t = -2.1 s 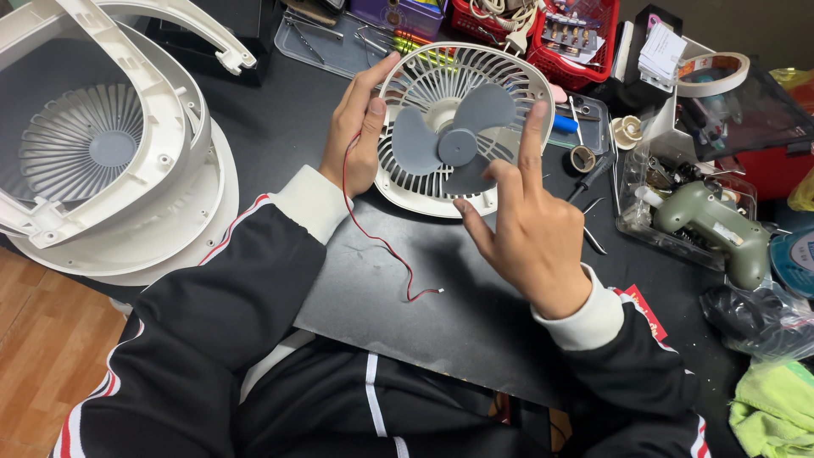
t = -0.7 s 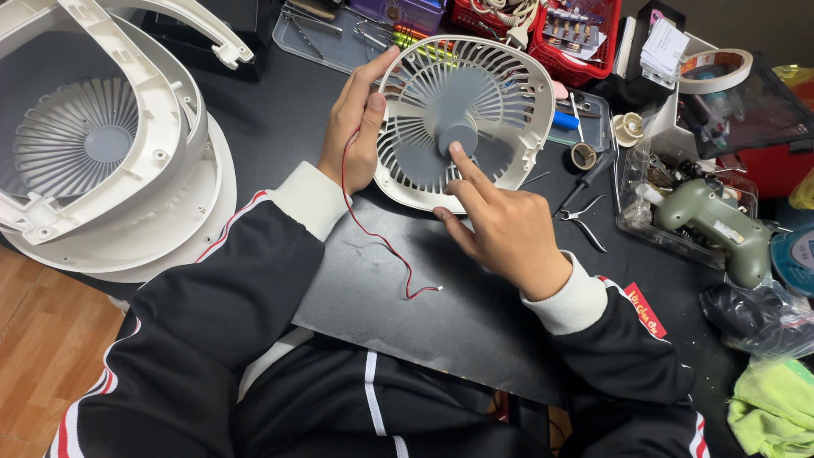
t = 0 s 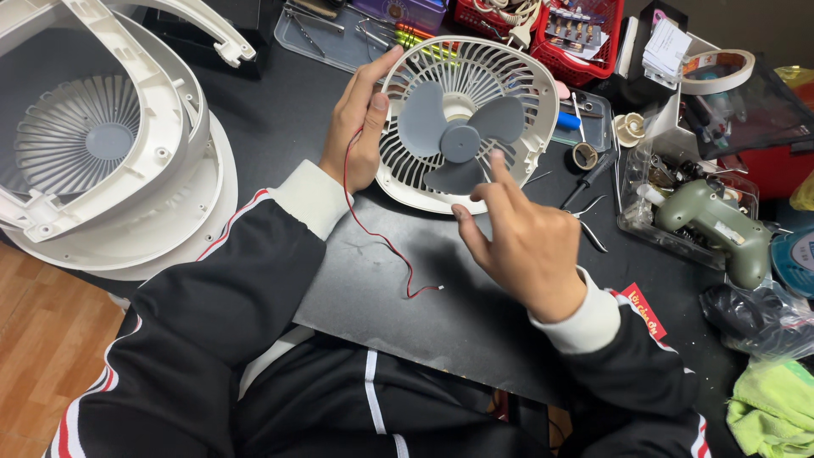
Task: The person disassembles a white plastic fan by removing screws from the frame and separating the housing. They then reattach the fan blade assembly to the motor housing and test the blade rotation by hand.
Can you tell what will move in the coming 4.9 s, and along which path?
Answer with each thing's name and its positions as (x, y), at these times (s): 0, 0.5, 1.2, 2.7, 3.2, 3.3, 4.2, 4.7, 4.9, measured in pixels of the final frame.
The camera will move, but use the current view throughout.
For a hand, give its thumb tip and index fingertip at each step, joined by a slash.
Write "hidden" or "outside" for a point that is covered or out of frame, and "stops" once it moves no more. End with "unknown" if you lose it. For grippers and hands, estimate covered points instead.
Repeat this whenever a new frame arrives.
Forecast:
white fan grille housing with motor: (466, 123) (465, 122) (463, 122) (465, 122) (464, 122) (467, 121) (466, 156) (459, 134) (457, 133)
gray three-blade fan propeller: (459, 142) (461, 142) (460, 143) (461, 139) (459, 141) (462, 140) (473, 156) (462, 146) (460, 147)
left hand: (381, 94)/(397, 52) (380, 92)/(397, 51) (381, 93)/(397, 50) (380, 92)/(396, 51) (380, 93)/(396, 52) (387, 98)/(401, 56) (419, 123)/(426, 98) (400, 127)/(404, 75) (393, 120)/(403, 76)
right hand: (460, 202)/(486, 201) (469, 193)/(489, 195) (477, 174)/(522, 161) (454, 206)/(460, 152) (434, 231)/(435, 176) (507, 187)/(536, 208) (486, 208)/(488, 139) (504, 168)/(508, 115) (506, 147)/(510, 137)

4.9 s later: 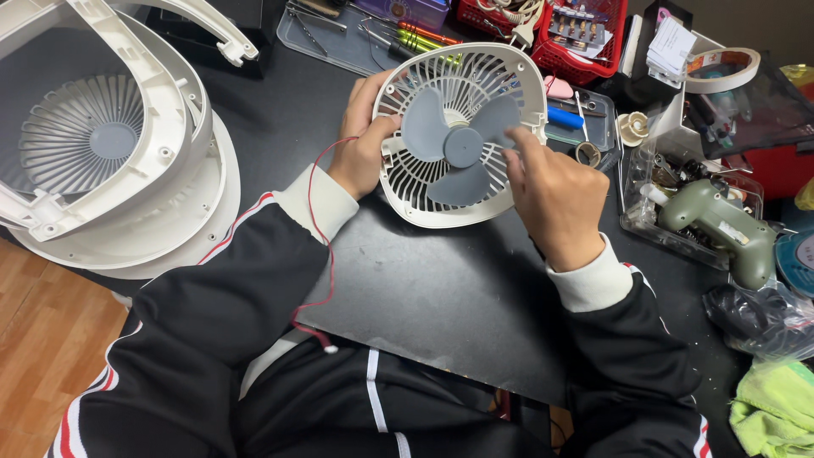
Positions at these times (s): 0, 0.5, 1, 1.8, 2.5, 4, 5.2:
gray three-blade fan propeller: (463, 148) (461, 137) (464, 148) (464, 145) (465, 154) (467, 164) (466, 162)
left hand: (395, 121)/(406, 77) (388, 100)/(399, 67) (394, 108)/(404, 66) (396, 109)/(404, 66) (399, 114)/(409, 68) (403, 124)/(419, 74) (402, 122)/(417, 72)
right hand: (508, 148)/(513, 137) (499, 171)/(512, 184) (514, 166)/(548, 100) (478, 193)/(508, 131) (495, 174)/(563, 92) (504, 193)/(528, 170) (477, 211)/(500, 121)

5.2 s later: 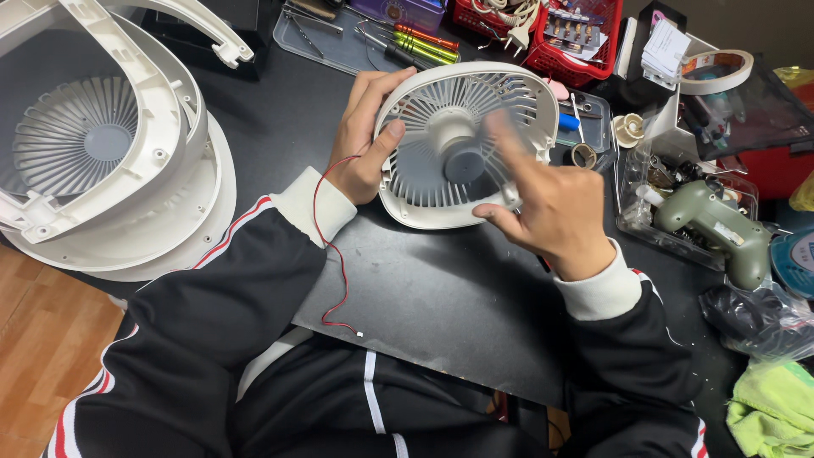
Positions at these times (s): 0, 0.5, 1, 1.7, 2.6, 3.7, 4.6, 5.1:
right hand: (474, 213)/(496, 123) (480, 207)/(506, 116) (486, 207)/(514, 112) (538, 205)/(552, 167) (516, 195)/(553, 206) (543, 183)/(584, 197) (516, 197)/(565, 206) (534, 193)/(579, 202)

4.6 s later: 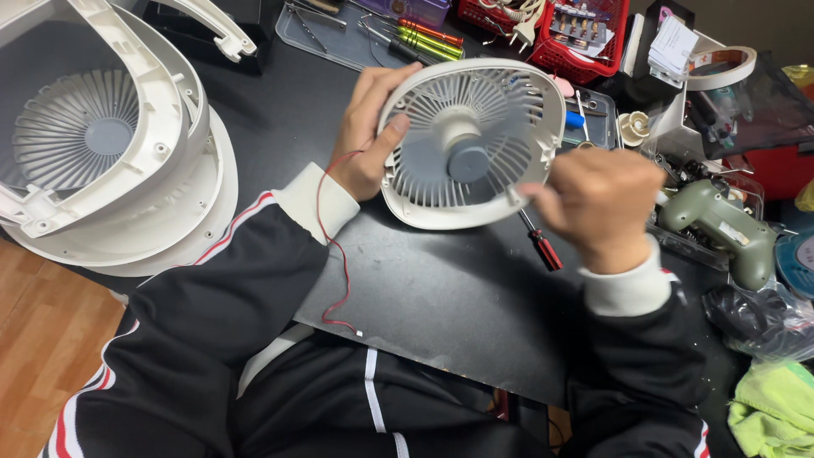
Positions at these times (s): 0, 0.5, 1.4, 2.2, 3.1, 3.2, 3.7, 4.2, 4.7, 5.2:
right hand: (521, 195)/(569, 204) (539, 191)/(585, 200) (483, 212)/(525, 120) (523, 184)/(575, 212) (503, 186)/(588, 91) (492, 194)/(582, 108) (496, 194)/(536, 105) (524, 181)/(555, 100) (507, 183)/(574, 91) (492, 195)/(543, 200)

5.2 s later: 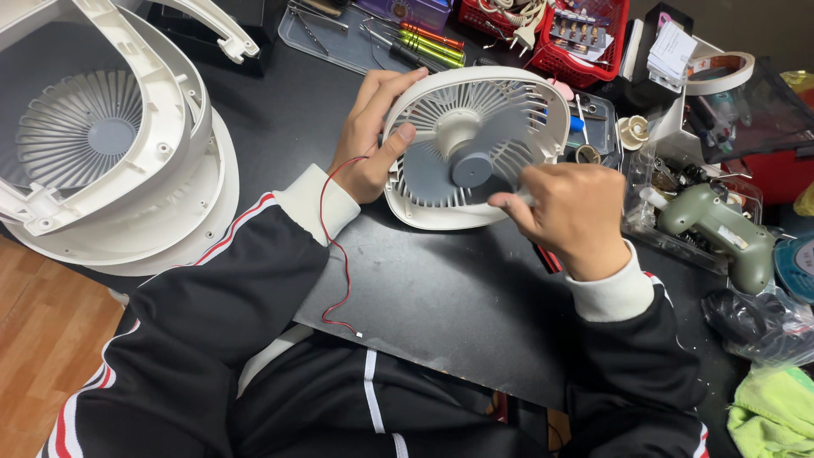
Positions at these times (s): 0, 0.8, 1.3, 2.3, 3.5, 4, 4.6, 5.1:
white fan grille housing with motor: (474, 148) (471, 138) (475, 146) (470, 138) (477, 145) (467, 111) (476, 115) (476, 114)
gray three-blade fan propeller: (472, 170) (469, 157) (473, 170) (467, 159) (474, 170) (464, 142) hidden hidden
left hand: (409, 127)/(424, 75) (405, 118)/(415, 65) (412, 132)/(425, 78) (406, 123)/(415, 68) (415, 135)/(424, 77) (424, 147)/(410, 73) (436, 166)/(431, 98) (439, 170)/(432, 99)
right hand: (492, 198)/(543, 203) (513, 194)/(562, 209) (524, 201)/(586, 109) (548, 219)/(570, 176) (486, 226)/(518, 122) (485, 181)/(519, 171) (474, 210)/(507, 178) (479, 200)/(509, 146)

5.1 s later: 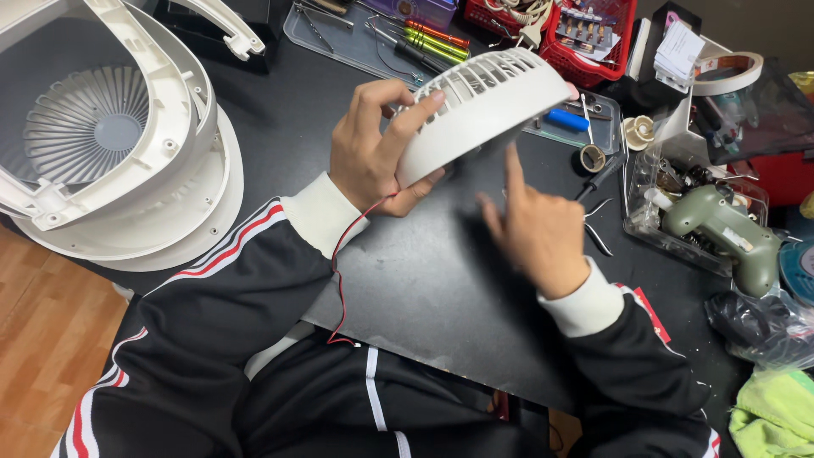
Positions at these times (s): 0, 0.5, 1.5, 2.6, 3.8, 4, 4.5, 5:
left hand: (441, 168)/(435, 97) (443, 169)/(436, 97) (450, 179)/(448, 109) (447, 185)/(448, 112) (449, 171)/(441, 99) (450, 173)/(443, 102) (450, 172)/(440, 98) (446, 172)/(437, 96)
right hand: (481, 199)/(512, 144) (502, 191)/(535, 145) (440, 242)/(434, 225) (457, 206)/(463, 184) (453, 233)/(452, 199) (442, 235)/(431, 206) (468, 232)/(474, 190) (511, 177)/(536, 132)

